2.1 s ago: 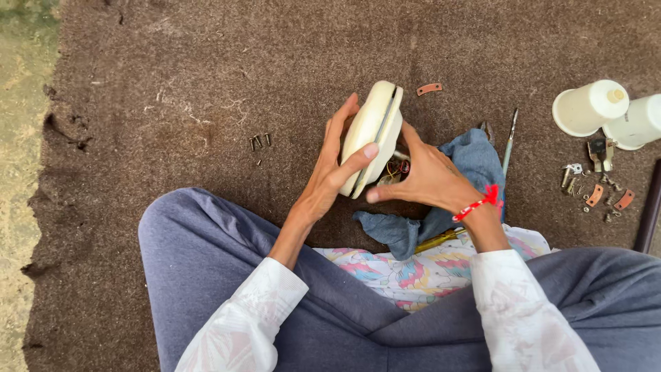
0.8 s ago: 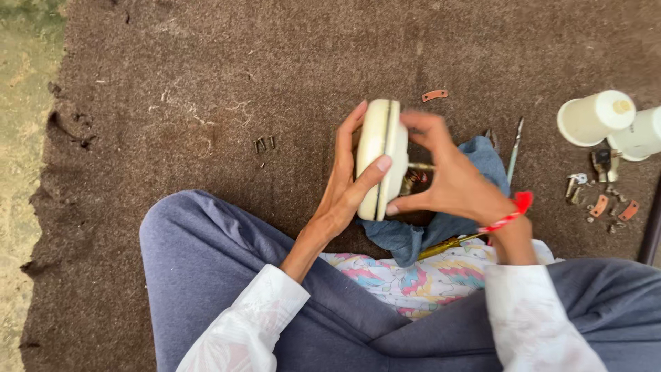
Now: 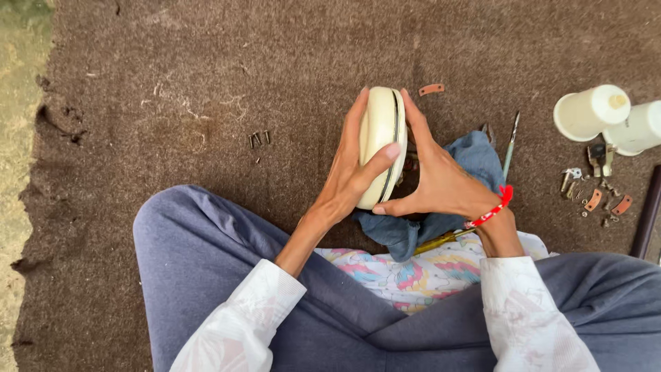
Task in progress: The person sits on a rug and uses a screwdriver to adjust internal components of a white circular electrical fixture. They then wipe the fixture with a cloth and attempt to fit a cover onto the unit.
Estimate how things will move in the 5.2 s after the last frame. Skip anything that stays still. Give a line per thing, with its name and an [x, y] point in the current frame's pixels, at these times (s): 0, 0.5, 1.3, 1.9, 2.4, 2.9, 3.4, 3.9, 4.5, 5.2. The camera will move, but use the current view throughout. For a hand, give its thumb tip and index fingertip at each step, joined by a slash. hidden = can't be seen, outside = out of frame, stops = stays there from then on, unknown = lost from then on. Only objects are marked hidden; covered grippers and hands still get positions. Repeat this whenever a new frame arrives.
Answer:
white circular fan motor housing: [382, 148] [379, 142] [391, 133] [392, 140] [386, 137] [389, 131] [396, 137] [386, 139] [386, 138] [384, 123]
left hand: [394, 150]/[363, 93] [393, 157]/[358, 90] [398, 148]/[365, 84] [397, 134]/[367, 98] [394, 139]/[359, 92] [389, 129]/[369, 90] [401, 134]/[367, 90] [389, 132]/[366, 92] [390, 132]/[366, 90] [386, 137]/[359, 85]
right hand: [378, 210]/[404, 92] [381, 209]/[411, 90] [418, 141]/[414, 101] [411, 136]/[416, 111] [407, 141]/[427, 105] [406, 132]/[407, 103] [415, 137]/[428, 107] [406, 139]/[419, 107] [389, 155]/[444, 85] [393, 159]/[424, 89]

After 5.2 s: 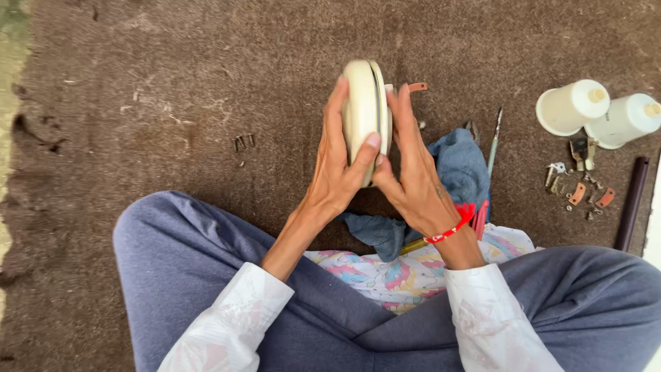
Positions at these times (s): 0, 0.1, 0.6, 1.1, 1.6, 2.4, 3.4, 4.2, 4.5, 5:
white circular fan motor housing: [367, 123] [367, 133] [365, 134] [364, 135] [367, 127] [372, 102] [364, 118] [358, 121] [358, 125] [365, 112]
left hand: [369, 137]/[342, 85] [375, 141]/[341, 86] [376, 146]/[344, 82] [378, 156]/[339, 88] [374, 167]/[337, 87] [378, 146]/[351, 76] [373, 145]/[339, 73] [370, 140]/[339, 74] [371, 137]/[341, 80] [376, 143]/[350, 74]
right hand: [377, 159]/[405, 89] [380, 157]/[406, 91] [374, 172]/[395, 105] [378, 178]/[388, 109] [375, 171]/[392, 110] [370, 154]/[408, 92] [367, 161]/[392, 103] [366, 168]/[388, 105] [368, 161]/[384, 111] [365, 151]/[390, 98]

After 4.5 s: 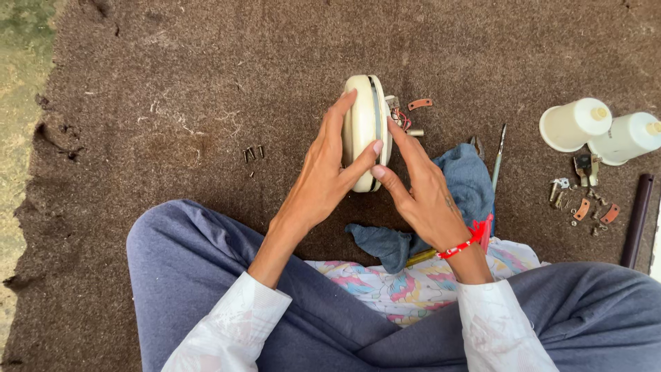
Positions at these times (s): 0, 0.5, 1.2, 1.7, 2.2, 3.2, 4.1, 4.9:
white circular fan motor housing: [367, 132] [373, 120] [371, 120] [332, 114] [323, 121] [362, 127] [380, 140] [379, 144]
left hand: [379, 145]/[351, 89] [384, 150]/[360, 83] [377, 162]/[353, 89] [314, 138]/[286, 80] [299, 147]/[276, 94] [355, 168]/[338, 106] [384, 138]/[383, 92] [376, 141]/[378, 97]
right hand: [376, 168]/[392, 119] [373, 158]/[398, 107] [368, 173]/[392, 122] [394, 155]/[409, 126] [371, 149]/[372, 134] [449, 144]/[441, 146] [358, 194]/[408, 93] [355, 188]/[408, 102]

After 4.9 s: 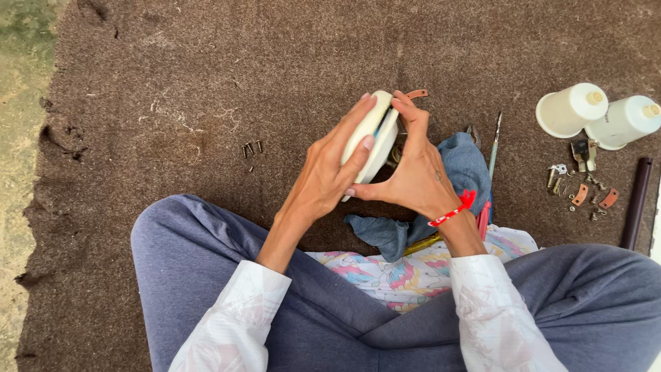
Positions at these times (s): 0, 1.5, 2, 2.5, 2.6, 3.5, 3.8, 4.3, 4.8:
white circular fan motor housing: [371, 144] [371, 161] [350, 166] [349, 158] [349, 156] [347, 137] [350, 136] [345, 130] [344, 132]
screwdriver with pale green shaft and red handle: [491, 174] [491, 174] [491, 174] [491, 174] [491, 174] [440, 147] [425, 193] [418, 206] [413, 206]
left hand: [367, 140]/[368, 98] [345, 132]/[341, 115] [310, 121]/[325, 111] [369, 157]/[342, 99] [368, 155]/[342, 102] [369, 140]/[336, 77] [364, 136]/[332, 73] [363, 122]/[324, 61] [372, 134]/[339, 68]
right hand: [350, 189]/[398, 102] [379, 215]/[392, 129] [367, 220]/[359, 132] [453, 140]/[456, 127] [507, 144]/[512, 141] [439, 169]/[444, 128] [431, 218]/[426, 185] [429, 233]/[421, 200] [428, 231]/[418, 201]

